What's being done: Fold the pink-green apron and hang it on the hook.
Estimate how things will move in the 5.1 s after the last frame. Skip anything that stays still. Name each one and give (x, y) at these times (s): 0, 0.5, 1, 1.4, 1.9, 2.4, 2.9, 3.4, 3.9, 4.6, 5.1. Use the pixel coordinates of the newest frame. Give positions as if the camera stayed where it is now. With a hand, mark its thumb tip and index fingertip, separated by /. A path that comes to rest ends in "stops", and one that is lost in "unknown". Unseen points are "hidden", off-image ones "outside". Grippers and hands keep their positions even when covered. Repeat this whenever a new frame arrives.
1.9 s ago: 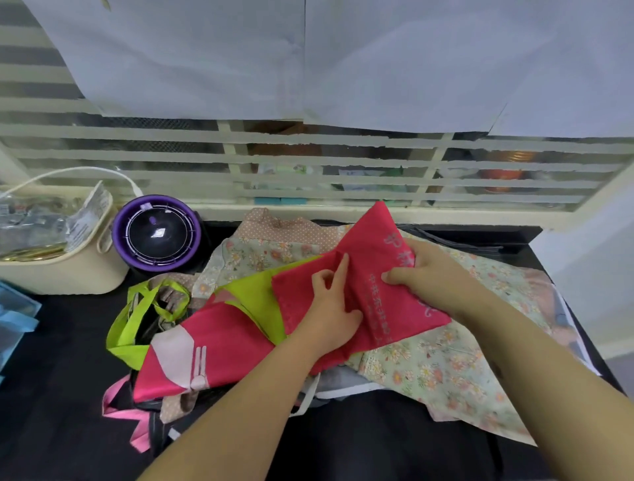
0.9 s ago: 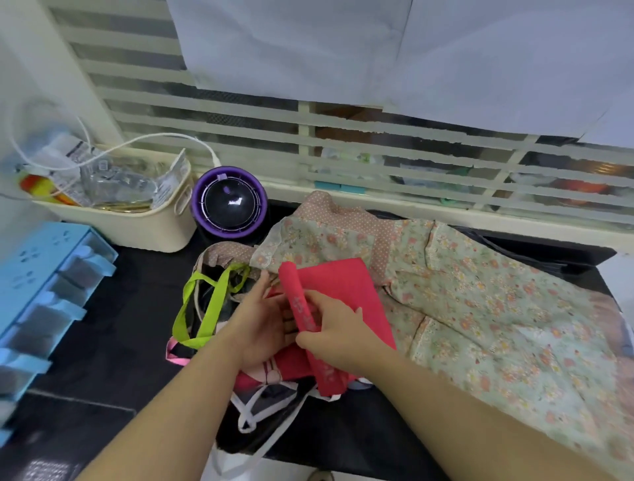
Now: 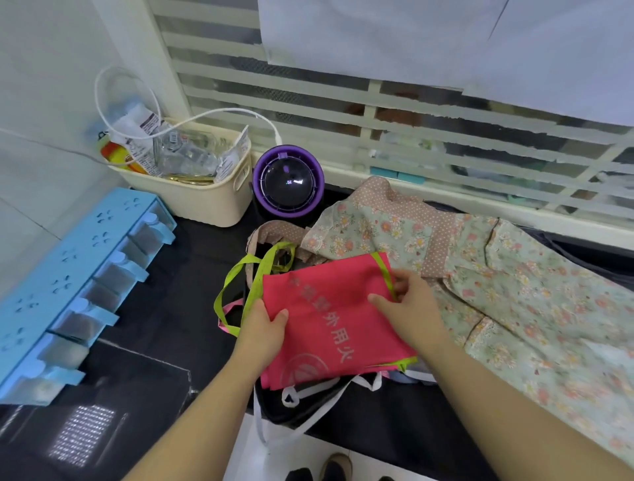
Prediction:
pink apron with green straps: (333, 319) (332, 320) (376, 271) (435, 262) (430, 266) (419, 267) (468, 200) (440, 283) (445, 279) (461, 271) (451, 275)
left hand: (284, 306)/(282, 302) (276, 315)/(276, 307) (341, 277)/(339, 212) (353, 215)/(337, 198) (379, 258)/(359, 251) (362, 250)/(355, 260) (440, 226)/(453, 108) (417, 315)/(438, 309) (408, 334)/(440, 309) (415, 242)/(413, 248) (404, 229)/(389, 234)
right hand: (367, 292)/(388, 271) (358, 314)/(361, 312) (399, 264)/(400, 265) (462, 267)/(469, 262) (456, 275)/(462, 273) (453, 284)/(456, 274) (512, 205)/(503, 194) (503, 345)/(486, 293) (496, 373)/(485, 321) (512, 300)/(520, 321) (497, 279)/(510, 305)

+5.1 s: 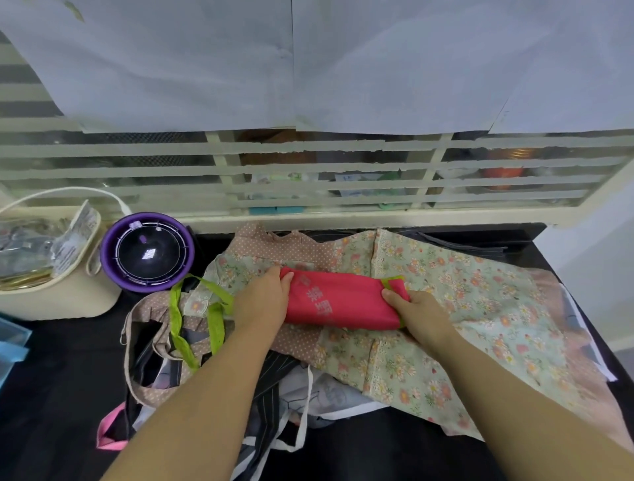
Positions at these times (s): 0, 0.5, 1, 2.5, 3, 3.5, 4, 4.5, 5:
pink apron with green straps: (343, 300) (351, 283) (355, 285) (284, 180) (222, 180) (252, 166) (280, 195) (318, 205) (296, 207)
left hand: (288, 267)/(279, 274) (303, 290)/(309, 249) (385, 293)/(382, 261) (269, 165)/(274, 145) (210, 174)/(208, 157) (244, 167)/(244, 145) (273, 191)/(270, 177) (236, 189)/(240, 168) (226, 169)/(223, 136)
right hand: (382, 291)/(397, 314) (375, 271)/(369, 260) (366, 209)/(391, 195) (343, 269)/(346, 231) (462, 230)/(453, 272) (311, 371)/(295, 275) (324, 228)/(326, 206) (365, 222)/(375, 181) (367, 254)/(389, 164)

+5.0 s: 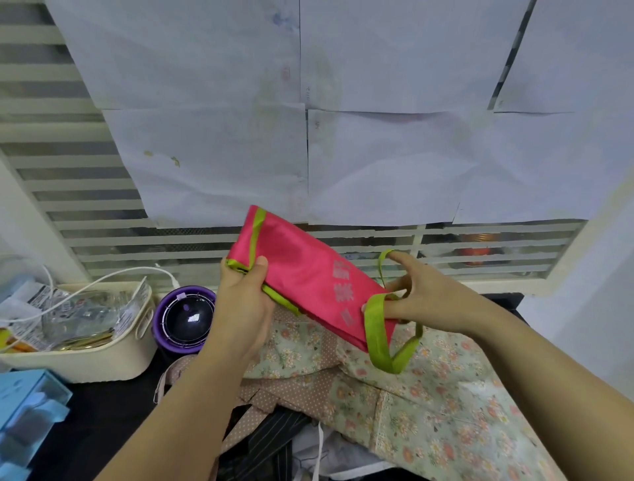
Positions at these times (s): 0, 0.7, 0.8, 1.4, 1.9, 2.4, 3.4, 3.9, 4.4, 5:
pink apron with green straps: (312, 280) (331, 295) (323, 291) (369, 319) (348, 295) (380, 328) (328, 325) (360, 324) (371, 312) (355, 297)
left hand: (267, 256)/(267, 236) (286, 264)/(284, 242) (279, 258)/(278, 236) (360, 287)/(347, 252) (334, 266)/(331, 248) (341, 328)/(364, 250) (323, 333)/(331, 311) (358, 322)/(360, 288) (350, 310)/(365, 275) (358, 335)/(364, 287)
right hand: (359, 310)/(373, 250) (356, 295)/(357, 255) (365, 329)/(361, 285) (361, 301)/(345, 291) (355, 296)/(344, 276) (386, 332)/(368, 317) (385, 253)/(387, 239) (349, 354)/(334, 277) (396, 242)/(376, 240) (447, 265)/(396, 275)

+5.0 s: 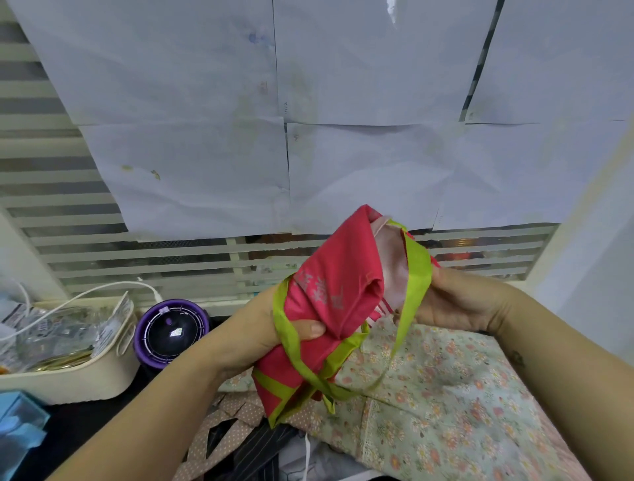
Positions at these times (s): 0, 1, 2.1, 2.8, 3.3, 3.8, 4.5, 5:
pink apron with green straps: (332, 307) (276, 261) (305, 304) (325, 277) (376, 352) (318, 284) (351, 419) (336, 326)
left hand: (334, 345)/(342, 297) (279, 265)/(260, 245) (308, 314)/(306, 295) (307, 278)/(312, 248) (336, 335)/(360, 333) (320, 290)/(309, 263) (349, 414)/(356, 396) (333, 327)/(334, 278)
right hand: (418, 273)/(373, 283) (432, 275)/(423, 283) (385, 216)/(383, 202) (348, 268)/(379, 297) (355, 284)/(389, 283) (342, 327)/(351, 325) (320, 271)/(331, 277) (326, 237)/(339, 232)

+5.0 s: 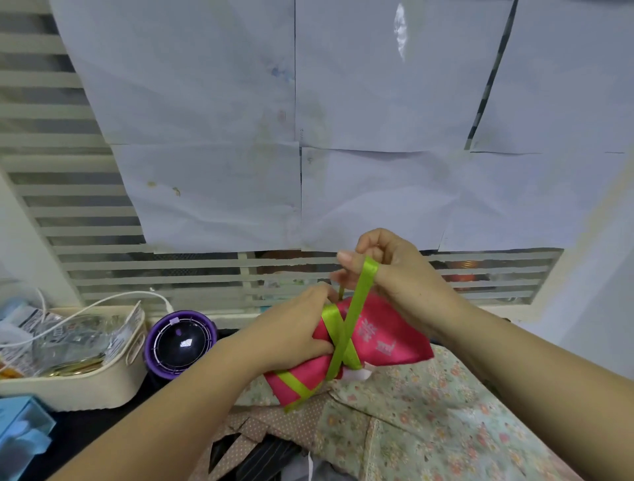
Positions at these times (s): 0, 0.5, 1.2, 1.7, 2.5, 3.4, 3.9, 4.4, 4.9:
pink apron with green straps: (345, 342) (374, 317) (368, 190) (360, 110) outside outside outside outside outside
left hand: (341, 343)/(343, 296) (350, 310)/(356, 312) (330, 207)/(361, 182) (341, 122)/(361, 99) outside outside outside outside outside
right hand: (340, 257)/(350, 251) (347, 205)/(338, 200) (373, 4)/(333, 63) outside outside outside outside outside outside

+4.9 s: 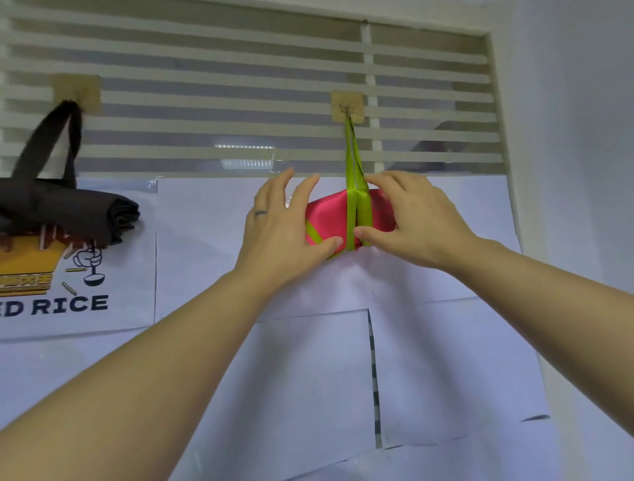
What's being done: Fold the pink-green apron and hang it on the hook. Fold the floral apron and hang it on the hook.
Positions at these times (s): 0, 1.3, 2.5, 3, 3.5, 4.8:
pink apron with green straps: (352, 218) hidden hidden (361, 247) (361, 247) hidden

